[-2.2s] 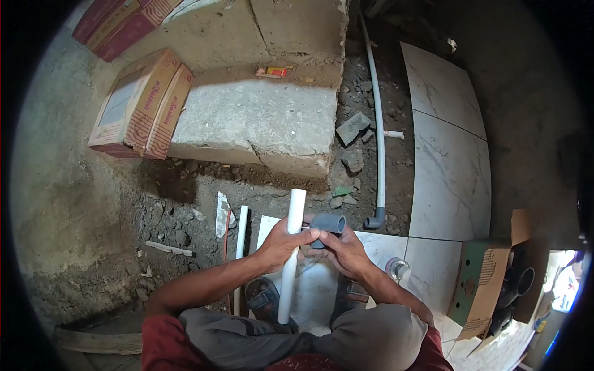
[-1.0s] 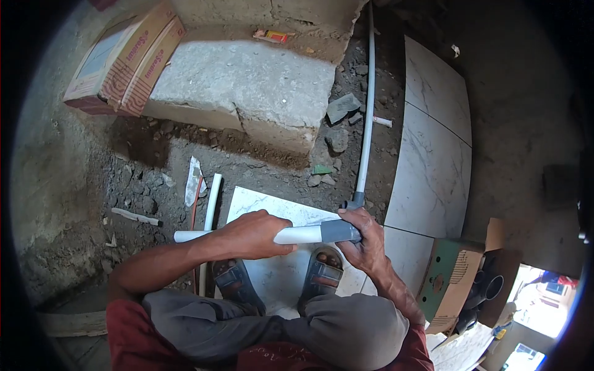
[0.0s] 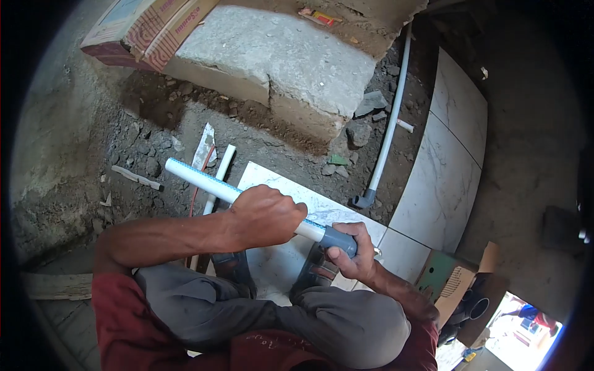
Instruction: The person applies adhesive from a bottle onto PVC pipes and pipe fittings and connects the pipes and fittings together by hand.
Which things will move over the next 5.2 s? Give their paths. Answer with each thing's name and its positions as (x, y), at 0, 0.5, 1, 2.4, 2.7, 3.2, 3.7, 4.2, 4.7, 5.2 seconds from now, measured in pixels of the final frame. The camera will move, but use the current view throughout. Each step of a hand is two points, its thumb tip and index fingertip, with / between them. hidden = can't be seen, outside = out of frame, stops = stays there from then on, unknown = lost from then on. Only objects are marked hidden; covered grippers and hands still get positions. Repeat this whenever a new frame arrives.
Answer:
short white PVC pipe: (247, 200) (238, 206) (253, 253) (236, 234) (259, 218) (258, 230) (288, 189) (289, 199) (287, 200) (286, 211)
gray PVC elbow fitting: (340, 241) (324, 230) (332, 279) (312, 247) (331, 191) (335, 195) (351, 223) (341, 216) stops
white glue cap with applicator brush: (377, 259) (377, 259) (377, 259) (377, 259) (377, 259) (377, 259) (377, 259) (380, 260) (391, 271) (353, 218)
left hand: (290, 225)/(285, 216) (282, 221)/(279, 213) (272, 273)/(268, 260) (260, 249)/(258, 242) (297, 222)/(287, 207) (302, 219)/(303, 207) (310, 217)/(316, 199) (310, 219)/(313, 201) (309, 222)/(316, 204) (314, 233)/(324, 211)
right hand: (326, 255)/(334, 229) (320, 228)/(316, 223) (325, 289)/(324, 270) (301, 254)/(302, 239) (337, 178)/(330, 182) (340, 180)/(329, 190) (340, 207)/(333, 212) (369, 268)/(388, 258) (387, 275)/(397, 270) (347, 229)/(358, 208)

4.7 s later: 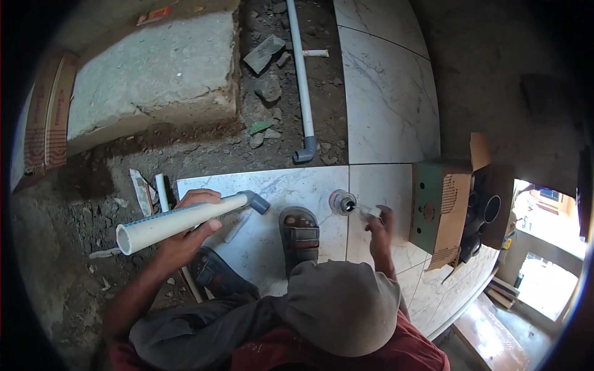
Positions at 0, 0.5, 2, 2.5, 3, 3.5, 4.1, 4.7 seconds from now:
short white PVC pipe: (186, 218) (186, 231) (169, 228) (168, 220) (168, 214) (167, 221) (174, 224) (202, 254)
gray PVC elbow fitting: (256, 201) (246, 209) (238, 184) (237, 181) (233, 184) (234, 174) (231, 175) (229, 167)
white glue cap with applicator brush: (370, 212) (282, 187) (259, 218) (272, 195) (266, 206) (265, 202) (266, 210) (266, 166)
left hand: (221, 226)/(217, 204) (225, 238)/(222, 210) (212, 229)/(190, 207) (205, 221)/(198, 199) (198, 214)/(192, 197) (196, 215)/(186, 203) (204, 219)/(191, 204) (217, 259)/(217, 246)
right hand: (367, 219)/(377, 208) (278, 204)/(280, 174) (267, 232)/(252, 213) (266, 210)/(271, 189) (258, 226)/(270, 200) (257, 219)/(270, 199) (259, 225)/(268, 205) (262, 182)/(264, 150)

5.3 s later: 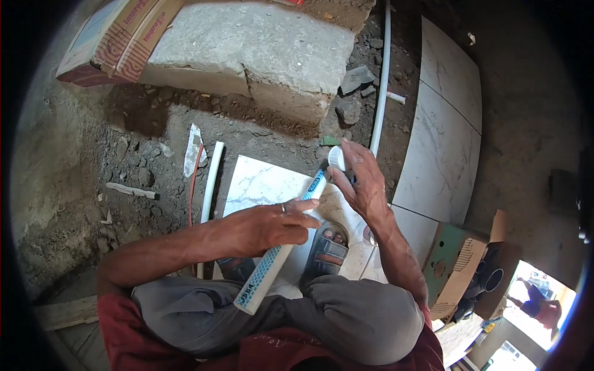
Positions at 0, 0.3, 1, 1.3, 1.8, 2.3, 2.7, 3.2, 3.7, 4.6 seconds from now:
short white PVC pipe: (283, 243) (279, 242) (294, 175) (290, 165) (294, 180) (294, 182) (295, 176) (257, 149) (222, 159) (205, 202)
gray PVC elbow fitting: (328, 171) (319, 168) hidden hidden hidden hidden hidden (288, 227) (262, 239) (228, 256)
white glue cap with applicator brush: (337, 159) (337, 172) (400, 247) (386, 241) (384, 237) (379, 240) (379, 242) (396, 248) (404, 245) (244, 140)
left hand: (286, 245)/(293, 239) (280, 242)/(290, 239) (283, 202)/(292, 182) (277, 196)/(283, 175) (275, 206)/(285, 185) (273, 208)/(278, 185) (277, 204)/(280, 183) (267, 153)/(266, 143) (227, 137)/(227, 142) (214, 197)/(211, 193)
right hand: (334, 172)/(344, 143) (339, 185)/(337, 156) (394, 252)/(406, 240) (381, 247)/(389, 235) (376, 242)/(382, 231) (375, 245)/(383, 233) (376, 246)/(383, 235) (395, 248)/(404, 242) (414, 249)/(408, 240) (241, 148)/(249, 134)

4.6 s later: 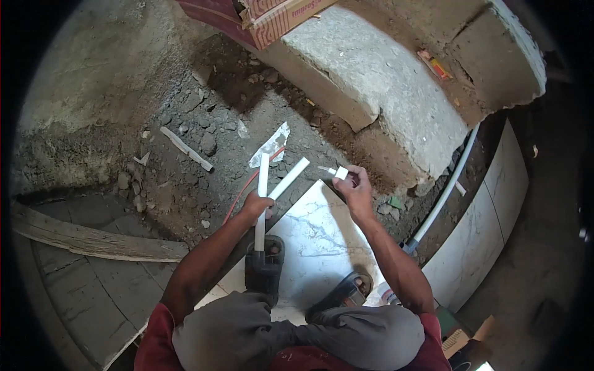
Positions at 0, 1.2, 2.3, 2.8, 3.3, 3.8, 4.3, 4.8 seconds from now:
short white PVC pipe: (262, 202) (253, 205) (253, 208) (253, 208) (251, 210) (253, 209) (257, 201) (259, 204)
gray PVC elbow fitting: (261, 262) (258, 273) (258, 276) (259, 277) (259, 279) (261, 277) (259, 264) (256, 261)
white glue cap with applicator brush: (341, 173) (322, 172) (330, 175) (324, 165) (315, 150) (328, 163) (418, 261) (412, 323)
right hand: (336, 180)/(346, 170) (320, 183)/(328, 170) (326, 185)/(338, 172) (324, 173)/(330, 156) (313, 150)/(314, 153) (334, 160)/(330, 157) (429, 265)/(422, 256) (408, 319)/(418, 315)

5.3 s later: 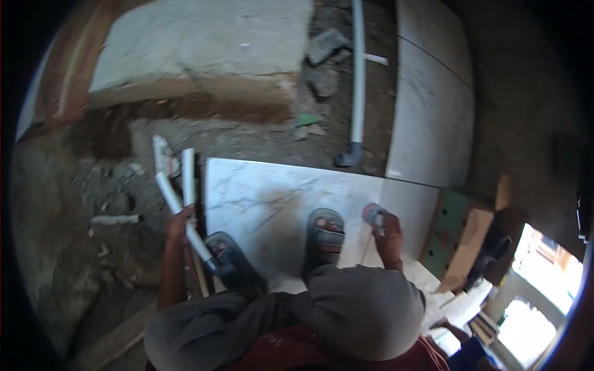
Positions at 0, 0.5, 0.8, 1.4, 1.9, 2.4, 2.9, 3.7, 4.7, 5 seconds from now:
short white PVC pipe: (183, 218) (183, 216) (184, 216) (181, 216) (177, 216) (157, 211) (139, 190) (121, 208) (120, 214) (112, 229)
gray PVC elbow fitting: (216, 267) (218, 268) (218, 269) (217, 267) (215, 268) (210, 261) (227, 250) (225, 257) (225, 246) (222, 239)
white glue cap with applicator brush: (381, 221) (376, 219) (379, 219) (380, 218) (383, 221) (403, 231) (324, 209) (263, 242) (262, 242) (266, 223)
left hand: (191, 206)/(187, 207) (191, 206)/(184, 204) (191, 205)/(185, 204) (190, 204)/(185, 201) (184, 202)/(181, 199) (158, 189)/(159, 193) (123, 164)/(135, 164) (107, 192)/(117, 186) (110, 197)/(121, 194) (105, 219)/(114, 214)
right hand: (376, 225)/(383, 213) (375, 225)/(382, 210) (377, 227)/(383, 213) (376, 223)/(384, 211) (379, 225)/(386, 213) (409, 233)/(409, 224) (330, 227)/(320, 193) (269, 262)/(260, 237) (275, 252)/(258, 239) (272, 222)/(271, 210)

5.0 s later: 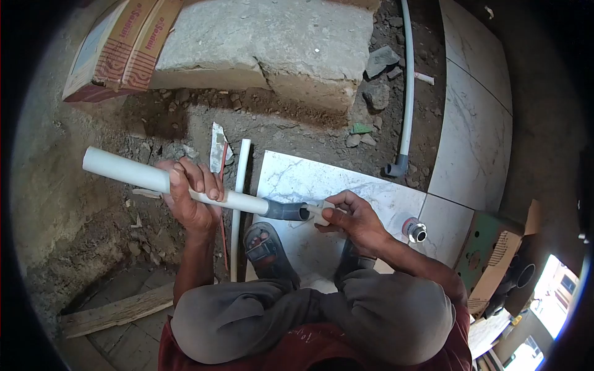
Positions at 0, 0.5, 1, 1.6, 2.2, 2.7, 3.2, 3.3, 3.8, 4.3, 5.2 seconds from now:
short white PVC pipe: (176, 184) (197, 184) (208, 182) (207, 185) (208, 181) (208, 185) (208, 184) (206, 184) (207, 185) (206, 185) (272, 161)
gray PVC elbow fitting: (286, 211) (288, 215) (294, 218) (294, 222) (301, 227) (299, 232) (299, 231) (300, 227) (299, 220) (293, 218) (365, 71)
white glue cap with applicator brush: (320, 212) (423, 216) (422, 236) (424, 234) (377, 218) (332, 226) (331, 228) (333, 223) (378, 213) (430, 237) (350, 248)
left hand: (172, 173)/(182, 170) (189, 166)/(197, 170) (199, 166)/(209, 169) (199, 167)/(207, 171) (199, 163)/(210, 168) (196, 168)/(212, 174) (198, 166)/(211, 172) (199, 166)/(210, 177) (197, 169)/(211, 172) (193, 167)/(206, 173) (253, 203)/(267, 204)
right hand: (326, 210)/(325, 202) (420, 222)/(427, 204) (421, 243)/(429, 231) (420, 238)/(429, 226) (385, 221)/(382, 201) (336, 240)/(327, 217) (332, 241)/(328, 223) (336, 225)/(332, 214) (380, 221)/(381, 203) (426, 242)/(437, 230) (347, 106)/(324, 95)

